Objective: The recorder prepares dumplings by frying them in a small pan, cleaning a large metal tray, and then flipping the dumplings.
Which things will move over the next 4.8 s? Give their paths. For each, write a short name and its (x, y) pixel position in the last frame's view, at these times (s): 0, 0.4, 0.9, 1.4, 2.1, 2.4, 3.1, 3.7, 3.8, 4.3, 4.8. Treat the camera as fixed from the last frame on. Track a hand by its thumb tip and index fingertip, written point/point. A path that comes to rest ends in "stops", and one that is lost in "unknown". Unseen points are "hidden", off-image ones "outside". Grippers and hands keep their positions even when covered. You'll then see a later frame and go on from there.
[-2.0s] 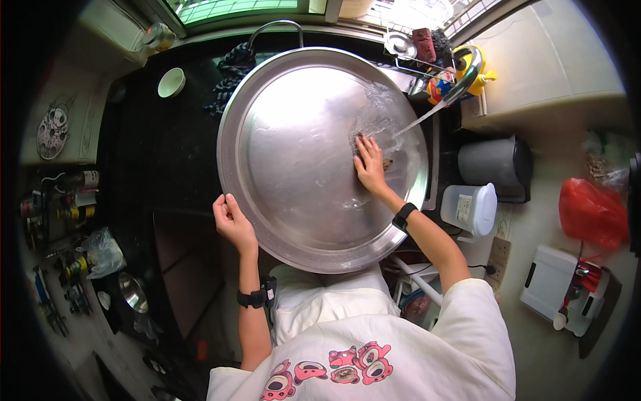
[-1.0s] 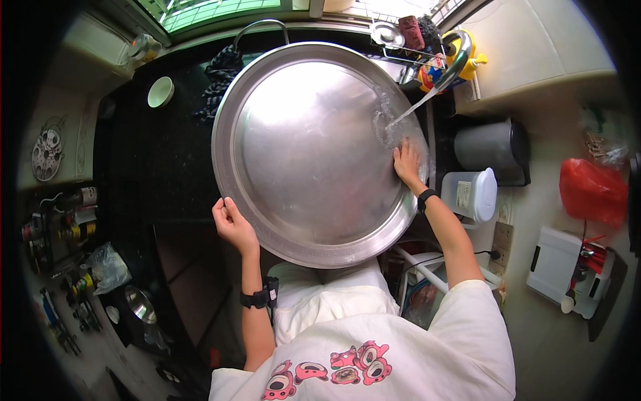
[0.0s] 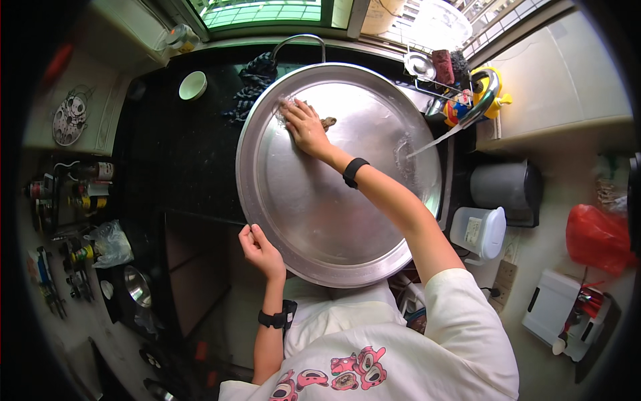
brown dishcloth: (312, 121) (319, 131) (315, 120) (311, 121) (324, 127) (379, 182) (412, 146) (302, 99) (282, 115) (314, 251) (409, 232)
left hand: (255, 227)/(255, 226) (257, 223)/(256, 222) (259, 222)/(257, 220) (258, 220)/(257, 219) (250, 213)/(251, 212) (241, 141)/(244, 147) (237, 138)/(246, 150) (235, 165)/(244, 165) (239, 166)/(244, 164) (240, 161)/(245, 160) (237, 158)/(242, 156)
right hand: (290, 124)/(287, 110) (314, 133)/(306, 123) (311, 119)/(310, 115) (308, 118)/(306, 116) (324, 135)/(324, 120) (377, 192)/(383, 173) (404, 134)/(416, 125) (298, 105)/(300, 83) (277, 125)/(275, 102) (329, 265)/(309, 265) (417, 244)/(413, 249)

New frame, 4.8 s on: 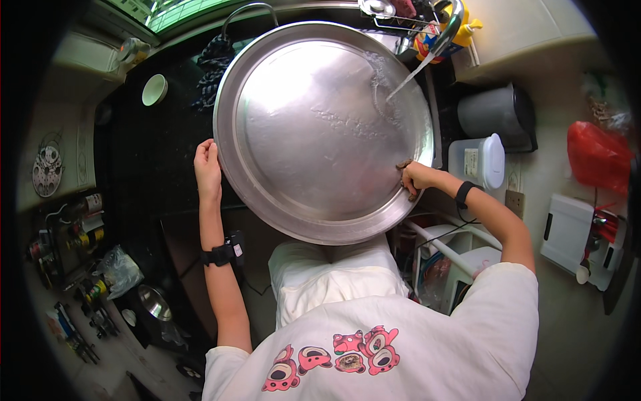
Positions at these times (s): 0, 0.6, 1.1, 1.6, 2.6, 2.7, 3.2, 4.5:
large round metal tray: (322, 132) (324, 133) (301, 146) (284, 155) (266, 151) (265, 152) (262, 155) (318, 138)
brown dishcloth: (406, 175) (404, 112) (392, 91) (396, 64) (385, 65) (384, 64) outside outside
left hand: (211, 143)/(217, 140) (218, 141)/(216, 148) (185, 149)/(185, 159) (159, 152)/(162, 163) (133, 129)/(129, 149) (133, 129)/(129, 149) (132, 135)/(127, 155) (227, 185)/(220, 204)
right hand: (416, 187)/(413, 192) (409, 116)/(406, 93) (390, 74)/(387, 73) (400, 48)/(399, 46) (372, 50)/(376, 58) (372, 49)/(376, 57) outside (414, 122)/(412, 122)

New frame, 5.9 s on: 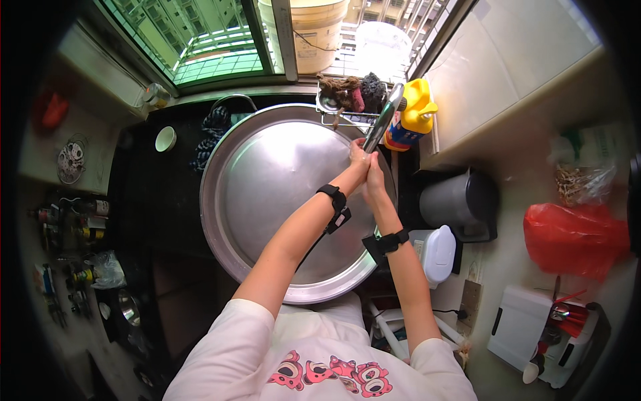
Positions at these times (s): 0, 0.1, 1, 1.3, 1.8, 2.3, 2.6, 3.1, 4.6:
large round metal tray: (297, 203) (297, 203) (298, 201) (299, 199) (296, 199) (297, 201) (299, 201) (301, 202) (283, 211)
left hand: (352, 140)/(363, 141) (361, 142)/(369, 144) (226, 178)/(218, 153) (218, 182)/(206, 167) (212, 182)/(209, 172) (211, 182)/(210, 172) unknown

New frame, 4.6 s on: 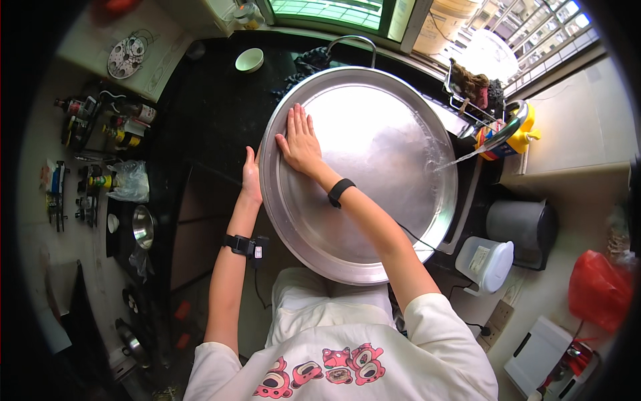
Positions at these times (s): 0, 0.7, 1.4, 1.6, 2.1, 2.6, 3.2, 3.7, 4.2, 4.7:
large round metal tray: (358, 175) (372, 170) (373, 170) (373, 170) (373, 170) (371, 170) (346, 175) (410, 139) (374, 150) (186, 220)
left hand: (249, 146)/(275, 138) (282, 153)/(274, 138) (453, 152)/(458, 156) (458, 146)/(463, 151) (420, 167)/(416, 164) (343, 137)/(347, 121) (259, 107)/(248, 118) outside outside (96, 268)/(95, 262)
right hand: (283, 136)/(294, 111) (449, 152)/(443, 155) (466, 156)/(464, 149) (481, 162)/(476, 158) (472, 137)/(466, 136) (451, 189)/(467, 176) (437, 213)/(438, 213) (398, 202)/(399, 207) (372, 198)/(376, 204) (321, 190)/(328, 197)

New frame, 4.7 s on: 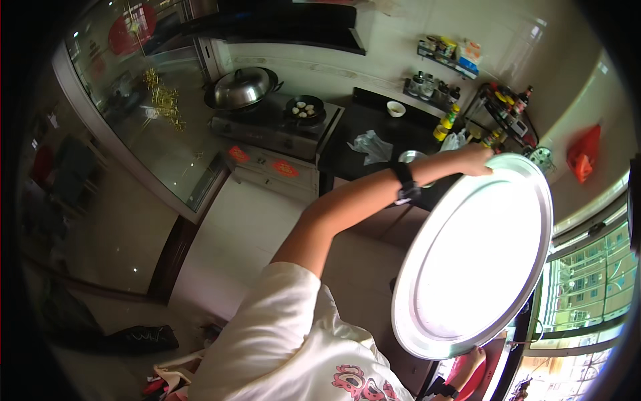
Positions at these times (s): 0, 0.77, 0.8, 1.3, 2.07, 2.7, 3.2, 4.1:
large round metal tray: (473, 257) (207, 210) (201, 212) (170, 175) (203, 149) (190, 147) (202, 123) (221, 134)
left hand: (486, 174)/(480, 164) (136, 195)/(136, 198) (129, 197)/(129, 200) (144, 165)/(142, 165) (196, 157)/(196, 154) (184, 153)/(182, 148) (194, 131)/(193, 126) (221, 126)/(222, 128)
right hand: (475, 342)/(470, 347) (302, 218)/(305, 217) (292, 215)/(296, 215) (260, 186)/(258, 185) (270, 218)/(271, 221) (246, 202)/(245, 204) (243, 206)/(242, 208) (240, 214)/(240, 214)

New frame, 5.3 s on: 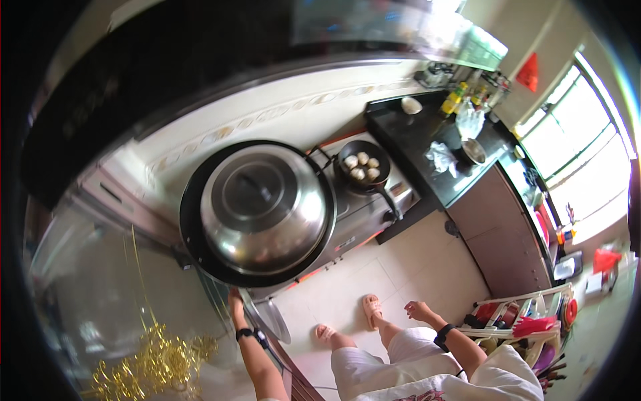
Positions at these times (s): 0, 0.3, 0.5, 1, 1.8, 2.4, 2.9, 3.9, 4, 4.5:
large round metal tray: (266, 317) (281, 314) stops
metal spatula: hidden hidden hidden (497, 88) (489, 81) (504, 83) (522, 89) (520, 142) (511, 155) (501, 154)
left hand: (227, 287)/(232, 285) (236, 304)/(239, 307) (261, 334)/(265, 339) (383, 321)/(383, 329) (426, 256)/(424, 256) (477, 247)/(473, 248) (480, 260)/(477, 261) (454, 286)/(451, 288) (481, 240)/(476, 239) (470, 168)/(468, 168)
right hand: (407, 309)/(404, 308) (433, 283)/(432, 290) (467, 257)/(464, 268) (521, 195)/(518, 190) (471, 82)/(475, 86) (483, 81)/(484, 81) (525, 81)/(522, 83) (514, 156)/(514, 157) (510, 156)/(509, 158) (497, 167)/(484, 165)

